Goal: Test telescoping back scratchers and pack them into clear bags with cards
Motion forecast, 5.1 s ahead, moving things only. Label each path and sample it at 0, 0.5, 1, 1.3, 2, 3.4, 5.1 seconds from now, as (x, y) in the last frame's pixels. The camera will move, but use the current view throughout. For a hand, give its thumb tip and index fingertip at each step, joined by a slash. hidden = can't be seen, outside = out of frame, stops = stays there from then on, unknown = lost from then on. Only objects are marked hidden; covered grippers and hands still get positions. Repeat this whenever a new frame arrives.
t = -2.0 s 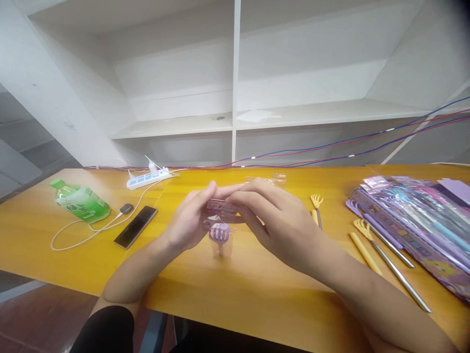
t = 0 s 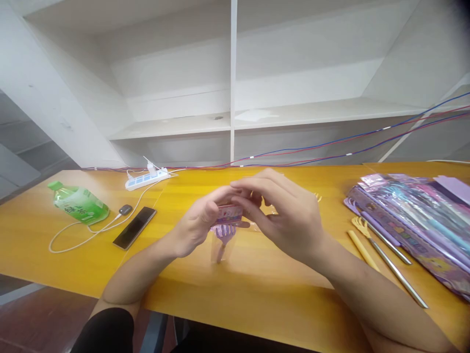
purple back scratcher in clear bag with pink card: (224, 233) (234, 222) (234, 223) (233, 224) (236, 226) (234, 226) (229, 225)
left hand: (215, 201)/(252, 192) (238, 194)/(248, 199) (238, 196)/(240, 209) (238, 198)/(241, 209) (241, 206)/(244, 210) (239, 202)/(248, 205) (239, 198)/(238, 197)
right hand: (241, 195)/(233, 192) (247, 187)/(243, 192) (241, 196)/(241, 198) (241, 202)/(240, 202) (247, 217)/(241, 212) (256, 211)/(245, 211) (225, 255)/(234, 253)

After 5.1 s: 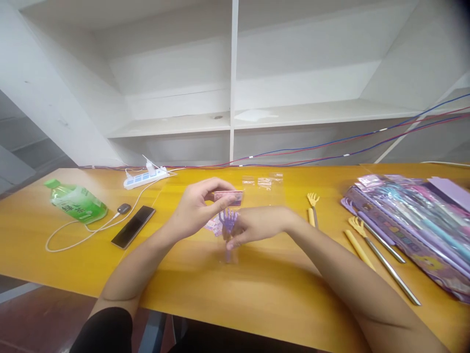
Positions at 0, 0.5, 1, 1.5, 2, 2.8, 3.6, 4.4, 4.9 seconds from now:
purple back scratcher in clear bag with pink card: (229, 224) (291, 189) (412, 202) hidden hidden hidden hidden hidden hidden
yellow-clawed telescoping metal back scratcher: (315, 211) (315, 211) (315, 211) (315, 211) (296, 174) (239, 168) (252, 177) (336, 158) (321, 163)
yellow handle grip: (311, 218) (311, 218) (311, 218) (311, 218) (304, 185) (245, 161) (248, 197) (243, 208) (234, 203)
left hand: (240, 197)/(239, 196) (201, 177)/(214, 183) (199, 178)/(212, 191) (204, 178)/(215, 191) (211, 185)/(219, 194) (260, 214)/(250, 210) (264, 215)/(241, 215) (256, 218)/(234, 217) (245, 209)/(229, 211)
right hand: (225, 253)/(234, 252) (290, 222)/(297, 219) (400, 197)/(410, 190) (315, 214)/(328, 209) (289, 183)/(294, 181) (231, 163)/(229, 161) (235, 156)/(232, 159) outside/(386, 154) (444, 97)/(370, 161)

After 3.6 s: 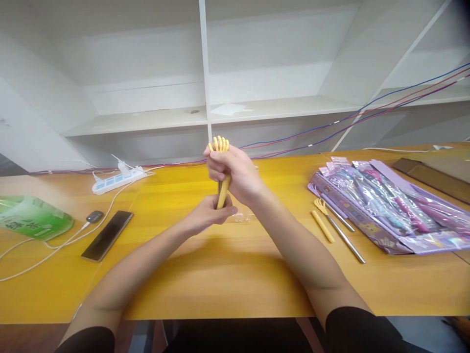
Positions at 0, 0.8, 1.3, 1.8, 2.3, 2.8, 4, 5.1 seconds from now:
yellow-clawed telescoping metal back scratcher: (220, 172) (295, 148) (283, 154) (271, 157) (267, 163) (268, 165) (231, 163) (227, 175)
yellow handle grip: (223, 192) (222, 204) (213, 199) (203, 195) (191, 198) (190, 199) (159, 194) (159, 196)
left hand: (242, 208)/(222, 211) (236, 211)/(214, 213) (224, 204)/(210, 208) (217, 191)/(209, 201) (208, 192)/(207, 194) (208, 192)/(207, 196) (152, 176)/(162, 182) (150, 175)/(157, 187)
right hand: (209, 152)/(206, 155) (397, 84)/(335, 143) (372, 92)/(323, 151) (347, 102)/(324, 128) (344, 116)/(348, 126) (357, 123)/(350, 132) (298, 119)/(287, 141) (325, 123)/(311, 152)

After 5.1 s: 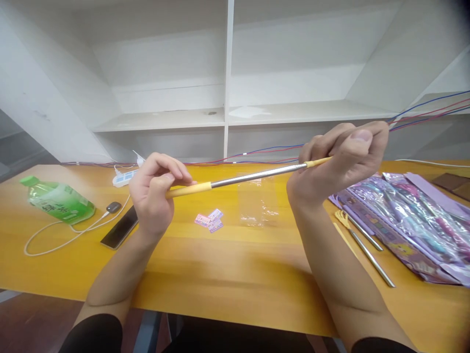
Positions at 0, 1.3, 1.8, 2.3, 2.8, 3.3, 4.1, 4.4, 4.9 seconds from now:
yellow-clawed telescoping metal back scratcher: (272, 173) (261, 175) (261, 176) (256, 178) (252, 179) (250, 181) stops
left hand: (175, 170)/(180, 182) (174, 171)/(180, 185) (176, 173)/(182, 186) (178, 173)/(183, 188) (175, 176)/(179, 189) (178, 182)/(185, 190) (183, 178)/(187, 189) stops
right hand: (364, 128)/(343, 157) (324, 138)/(314, 160) (318, 141)/(311, 163) (310, 142)/(304, 164) (300, 148)/(293, 168) (296, 152)/(291, 171) (297, 155)/(291, 174) stops

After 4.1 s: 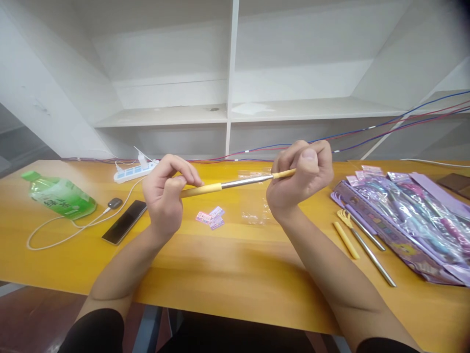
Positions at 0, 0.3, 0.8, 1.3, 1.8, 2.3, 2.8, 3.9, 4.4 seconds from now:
yellow-clawed telescoping metal back scratcher: (256, 179) (257, 180) (256, 181) (256, 181) (258, 183) (258, 184) (259, 186) (230, 167) (222, 172)
yellow handle grip: (198, 191) (199, 191) (199, 192) (201, 192) (204, 193) (203, 193) (205, 194) (181, 181) (173, 178)
left hand: (186, 174)/(191, 186) (188, 173)/(192, 187) (189, 171)/(193, 187) (191, 174)/(194, 187) (194, 176)/(199, 189) (191, 171)/(195, 188) (193, 175)/(197, 191) (206, 180)/(201, 178) (209, 176)/(196, 180)
right hand: (305, 151)/(298, 171) (306, 151)/(299, 172) (305, 153)/(297, 173) (305, 151)/(298, 172) (308, 152)/(300, 173) (305, 157)/(298, 176) (306, 158)/(299, 178) (239, 160)/(246, 149) (236, 173)/(233, 170)

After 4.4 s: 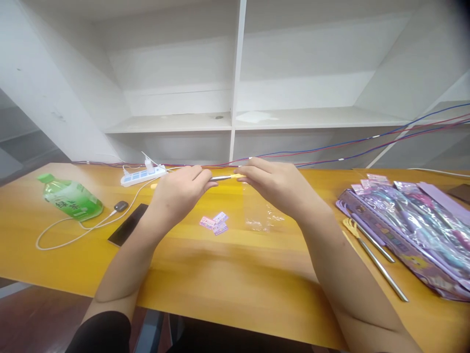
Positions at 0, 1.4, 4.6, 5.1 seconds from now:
yellow-clawed telescoping metal back scratcher: (228, 177) (248, 152) (286, 132) (284, 136)
yellow handle grip: (180, 182) (150, 164) (131, 157) (157, 162)
left hand: (215, 181)/(201, 185) (179, 161)/(167, 169) (135, 156)/(130, 160) (156, 161)/(155, 165)
right hand: (241, 179)/(238, 176) (310, 147)/(300, 151) (404, 129)/(407, 112) unknown

